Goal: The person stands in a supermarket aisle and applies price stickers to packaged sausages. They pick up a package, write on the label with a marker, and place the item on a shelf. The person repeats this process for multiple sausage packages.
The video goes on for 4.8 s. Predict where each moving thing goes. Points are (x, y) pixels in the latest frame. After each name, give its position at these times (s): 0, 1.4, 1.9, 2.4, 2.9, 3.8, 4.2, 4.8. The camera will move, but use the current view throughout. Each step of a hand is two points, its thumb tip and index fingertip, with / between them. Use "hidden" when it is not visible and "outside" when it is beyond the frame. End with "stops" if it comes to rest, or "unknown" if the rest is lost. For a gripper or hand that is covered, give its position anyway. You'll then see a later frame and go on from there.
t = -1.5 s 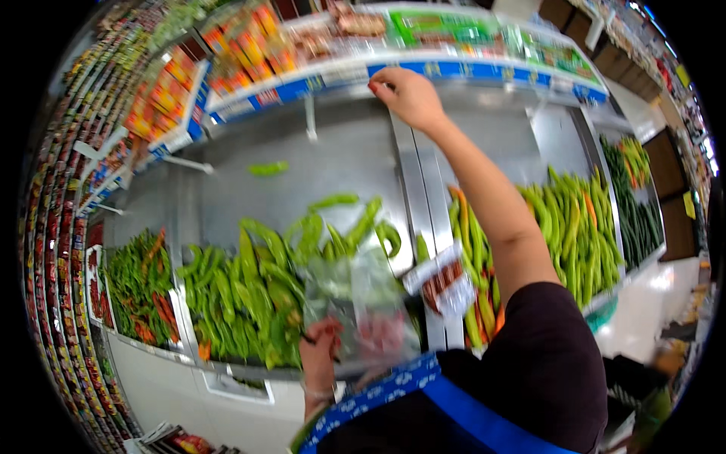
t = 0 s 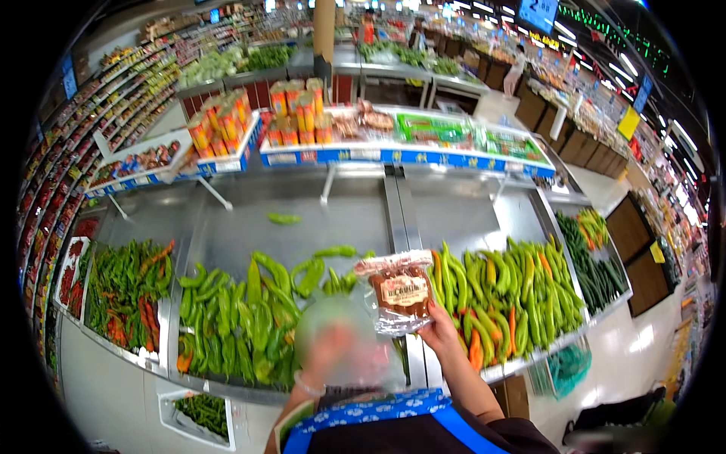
clear vacuum pack of brown meat: (402, 292) (369, 124) stops
clear twin pack of sausages: (445, 142) (445, 142) (445, 142) (445, 142) (448, 150) (440, 140) (482, 141) (387, 304)
black marker pen: hidden hidden hidden hidden hidden (354, 341) (340, 319) (366, 338)
left hand: (343, 335)/(346, 326) (338, 334)/(343, 332) (356, 344)/(359, 340) (353, 328)/(350, 322) (352, 330)/(352, 329) (370, 325)/(371, 325) (357, 311)/(359, 308) (396, 347)/(391, 327)

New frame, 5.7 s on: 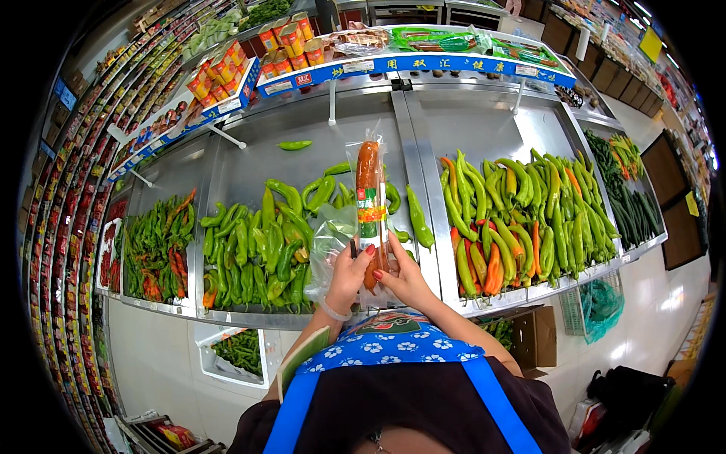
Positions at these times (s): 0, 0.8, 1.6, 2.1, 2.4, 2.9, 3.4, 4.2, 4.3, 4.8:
clear twin pack of sausages: (370, 212) (376, 225) (375, 228) (377, 227) (377, 225) (377, 227) (379, 226) (383, 225) (389, 224) (394, 223)
black marker pen: (353, 249) (354, 257) (352, 256) (354, 254) (358, 249) (360, 250) (361, 250) (358, 250) (361, 250) (373, 253)
left hand: (371, 248)/(375, 235) (370, 257)/(375, 242) (369, 258)/(376, 247) (372, 258)/(379, 247) (373, 252)/(376, 243) (372, 252)/(376, 245) (373, 252)/(376, 244) (375, 255)/(377, 238) (378, 254)/(379, 236) (376, 262)/(378, 235)
right hand: (377, 274)/(389, 232) (376, 283)/(391, 245) (374, 286)/(393, 247) (375, 285)/(396, 246) (375, 279)/(395, 243) (374, 280)/(394, 244) (376, 279)/(396, 244) (372, 278)/(388, 240) (370, 277)/(387, 239) (377, 281)/(394, 234)

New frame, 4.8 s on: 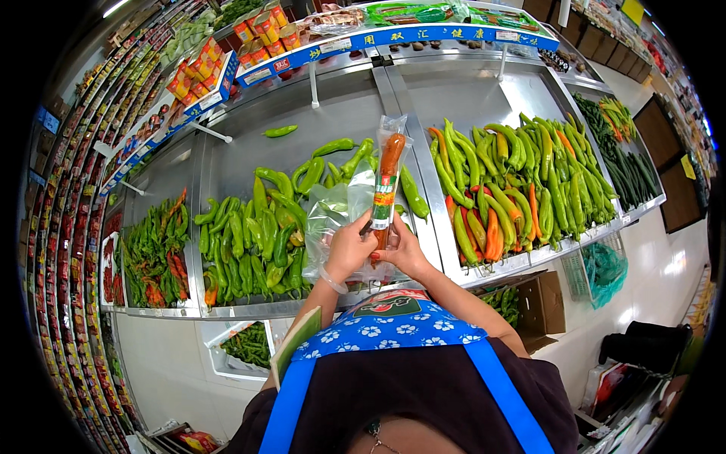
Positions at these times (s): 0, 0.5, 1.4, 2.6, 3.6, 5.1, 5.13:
clear twin pack of sausages: (386, 195) (383, 201) (398, 208) (398, 206) (402, 206) (395, 209) (394, 207)
left hand: (371, 236)/(371, 209) (370, 240)/(370, 210) (374, 242)/(380, 220) (376, 243)/(380, 219) (378, 239)/(376, 227) (370, 240)/(368, 232) (370, 239)/(367, 231)
right hand: (374, 256)/(386, 206) (372, 244)/(388, 203) (384, 254)/(385, 212) (387, 241)/(377, 216) (387, 240)/(383, 213) (376, 240)/(381, 215) (376, 239)/(381, 214)

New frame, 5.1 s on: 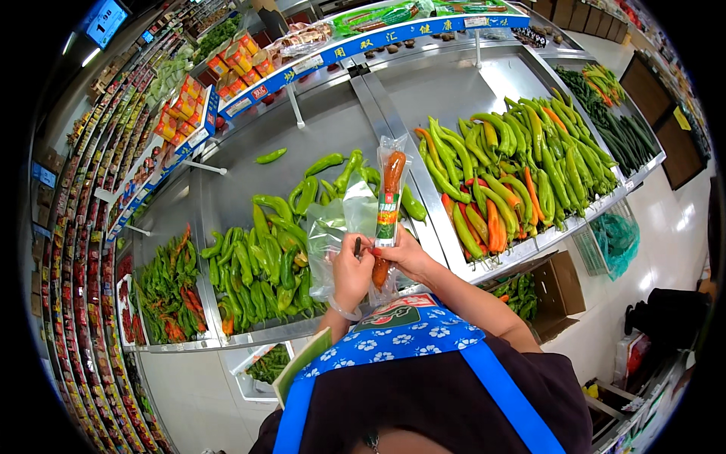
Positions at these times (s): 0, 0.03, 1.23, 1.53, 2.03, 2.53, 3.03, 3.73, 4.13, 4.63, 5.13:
clear twin pack of sausages: (388, 215) (387, 213) (387, 213) (382, 212) (378, 213) (377, 211) (378, 210) (377, 211) (377, 213) (410, 211) (469, 223)
left hand: (368, 249)/(364, 242) (368, 249)/(364, 241) (368, 248)/(364, 240) (365, 248)/(362, 240) (362, 252)/(359, 239) (360, 250)/(357, 241) (359, 249)/(357, 240) (362, 249)/(358, 239) (361, 249)/(357, 241) (416, 231)/(415, 210) (480, 252)/(486, 228)
right hand: (373, 248)/(375, 223) (373, 248)/(375, 222) (374, 246)/(379, 221) (372, 248)/(381, 220) (378, 252)/(384, 220) (380, 249)/(385, 215) (381, 247)/(385, 214) (380, 249)/(385, 216) (379, 252)/(386, 219) (402, 252)/(414, 218) (455, 260)/(469, 232)

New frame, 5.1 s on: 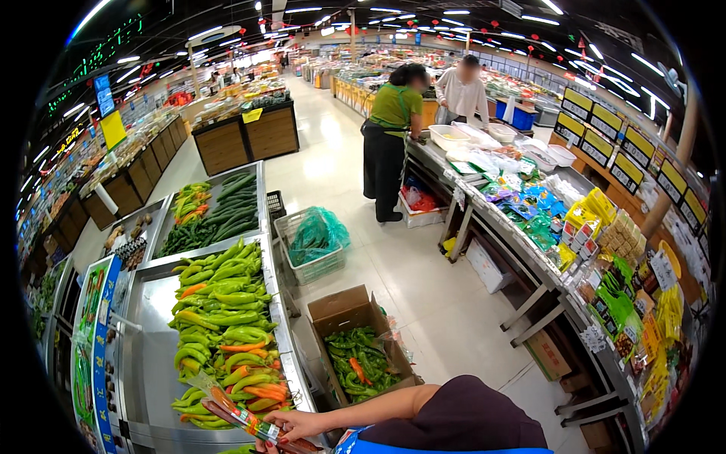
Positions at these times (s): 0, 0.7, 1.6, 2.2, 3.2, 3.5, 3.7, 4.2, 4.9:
clear twin pack of sausages: (252, 423) (253, 423) outside outside outside outside outside (221, 440) (85, 377)
black marker pen: hidden (268, 452) outside outside outside outside outside outside hidden
left hand: (275, 421)/(257, 410) (281, 443)/(260, 431) outside outside outside outside outside outside outside
right hand: (282, 439)/(261, 422) (284, 432)/(265, 421) outside outside outside outside outside (223, 444)/(223, 444) (89, 375)/(92, 374)

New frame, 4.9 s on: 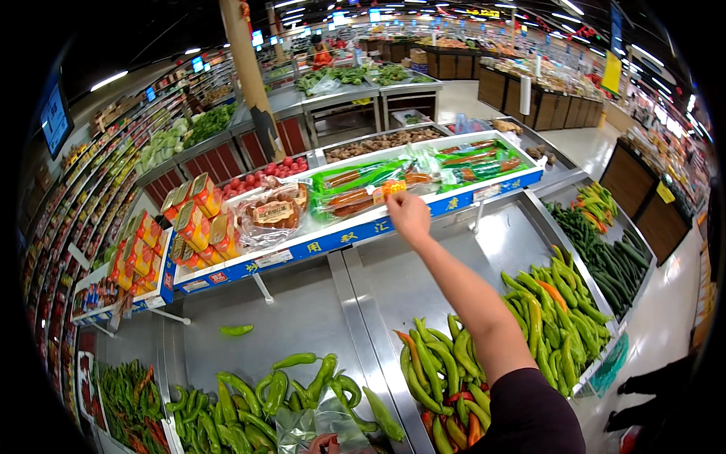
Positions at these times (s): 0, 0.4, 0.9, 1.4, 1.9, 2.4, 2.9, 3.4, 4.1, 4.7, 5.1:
clear twin pack of sausages: (380, 193) (372, 205) stops
green single sausage pack: (354, 176) (351, 177) (359, 118) (346, 421) outside outside outside outside outside outside outside
black marker pen: hidden hidden (332, 453) (332, 453) outside outside outside outside outside outside outside
left hand: (335, 446)/(332, 442) (331, 442)/(329, 438) (338, 443)/(337, 436) outside/(338, 432) outside outside outside outside outside outside outside
right hand: (388, 198)/(392, 201) (381, 173)/(377, 169) (413, 140)/(417, 139) (376, 426)/(378, 426) (364, 450)/(366, 449) outside/(329, 453) (367, 445)/(363, 432) outside outside outside outside

